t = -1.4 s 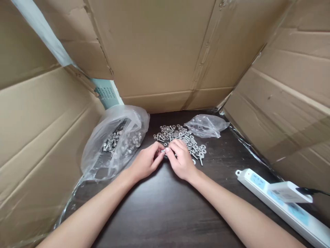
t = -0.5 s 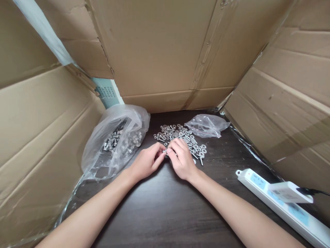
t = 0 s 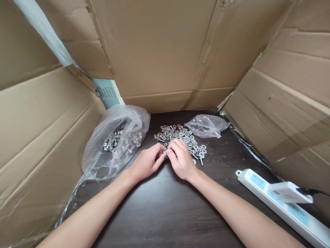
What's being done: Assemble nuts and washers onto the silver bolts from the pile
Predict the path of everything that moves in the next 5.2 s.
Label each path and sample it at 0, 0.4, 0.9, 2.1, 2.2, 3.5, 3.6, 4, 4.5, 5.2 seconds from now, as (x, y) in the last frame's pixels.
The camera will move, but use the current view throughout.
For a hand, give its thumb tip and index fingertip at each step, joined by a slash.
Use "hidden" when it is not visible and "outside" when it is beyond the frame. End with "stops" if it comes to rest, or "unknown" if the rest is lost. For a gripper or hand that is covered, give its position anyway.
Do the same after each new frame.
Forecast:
left hand: (165, 154)/(165, 153) (165, 154)/(164, 154) (161, 147)/(157, 157) (163, 149)/(164, 153) (163, 149)/(165, 152) (164, 151)/(163, 150) (164, 150)/(163, 151) (163, 148)/(160, 155) (162, 147)/(159, 159) (165, 154)/(165, 149)
right hand: (169, 148)/(169, 155) (168, 147)/(168, 155) (164, 154)/(161, 153) (165, 152)/(163, 151) (165, 152)/(164, 150) (166, 149)/(165, 147) (167, 149)/(165, 148) (167, 152)/(163, 151) (167, 151)/(168, 158) (171, 145)/(173, 154)

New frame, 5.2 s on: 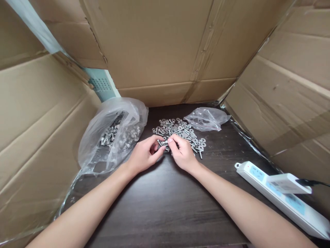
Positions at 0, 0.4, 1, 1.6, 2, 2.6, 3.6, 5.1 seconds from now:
left hand: (163, 148)/(163, 143) (162, 144)/(164, 145) (164, 149)/(164, 139) (161, 143)/(161, 148) (161, 145)/(159, 149) (163, 144)/(161, 148) (163, 148)/(166, 141) (164, 148)/(163, 147)
right hand: (169, 138)/(171, 148) (169, 139)/(172, 148) (168, 142)/(167, 148) (169, 140)/(169, 146) (167, 142)/(164, 143) (165, 145)/(162, 144) (166, 141)/(166, 149) (166, 145)/(165, 148)

